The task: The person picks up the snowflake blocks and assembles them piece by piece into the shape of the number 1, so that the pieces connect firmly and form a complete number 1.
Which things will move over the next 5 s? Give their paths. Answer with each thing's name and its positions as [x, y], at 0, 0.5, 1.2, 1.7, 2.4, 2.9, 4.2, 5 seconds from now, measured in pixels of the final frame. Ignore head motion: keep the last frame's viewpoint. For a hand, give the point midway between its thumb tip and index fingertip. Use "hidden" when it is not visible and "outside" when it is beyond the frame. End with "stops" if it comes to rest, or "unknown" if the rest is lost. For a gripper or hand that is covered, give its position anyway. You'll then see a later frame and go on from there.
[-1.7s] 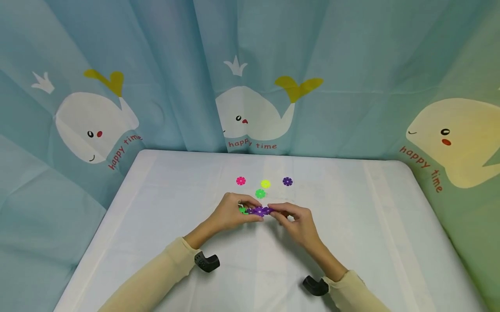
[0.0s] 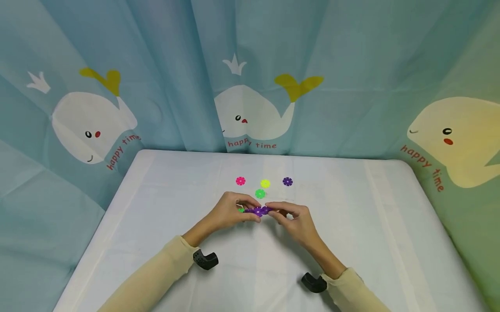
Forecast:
purple and green snowflake block chain: [255, 211] [252, 209] [242, 209] [244, 209] [245, 209] stops
purple snowflake block: [287, 181] [287, 181] [287, 181] [286, 182] [288, 184] [286, 193] [273, 209] [270, 213]
left hand: [270, 215] [268, 214] [258, 212] [260, 212] [261, 213] stops
right hand: [277, 211] [279, 210] [298, 181] [298, 182] [300, 184] [297, 193] [284, 211] [281, 214]

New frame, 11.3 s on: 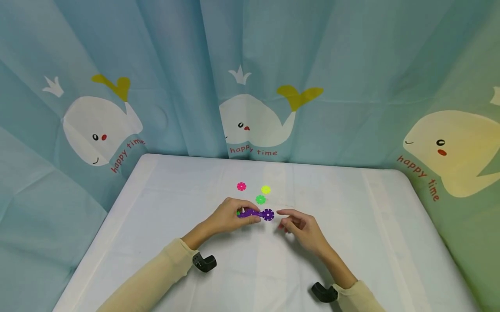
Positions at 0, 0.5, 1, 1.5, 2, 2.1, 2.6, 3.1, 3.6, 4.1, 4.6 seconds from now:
purple snowflake block: [268, 214] [266, 213] [263, 216] stops
yellow snowflake block: [266, 190] [266, 190] [266, 190] [266, 190] [266, 190] [266, 190] [268, 190] [268, 192] [276, 203] [275, 213] [271, 216]
right hand: [290, 218] [289, 218] [286, 218] [281, 202] [275, 189] [274, 190] [276, 192] [277, 194] [287, 205] [285, 215] [282, 218]

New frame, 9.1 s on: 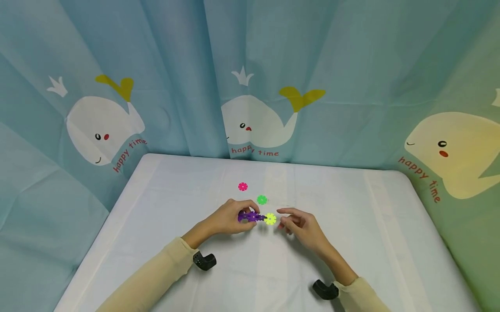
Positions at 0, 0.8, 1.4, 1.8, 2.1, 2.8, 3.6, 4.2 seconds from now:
purple and green snowflake block chain: [249, 217] [241, 218] [241, 218] [241, 217] [240, 215] [239, 216] [242, 216] [245, 214]
purple snowflake block: [261, 218] [252, 218] [253, 218] [252, 216] [249, 216] [246, 215] [249, 216] [252, 214]
yellow snowflake block: [270, 219] [261, 218] [262, 219] [260, 216] [258, 217] [255, 214] [257, 216] [259, 215]
green snowflake block: [262, 199] [262, 199] [264, 201] [268, 202] [271, 205] [272, 208] [272, 212] [271, 212]
right hand: [290, 217] [271, 201] [273, 201] [277, 204] [280, 207] [281, 210] [281, 214] [280, 215]

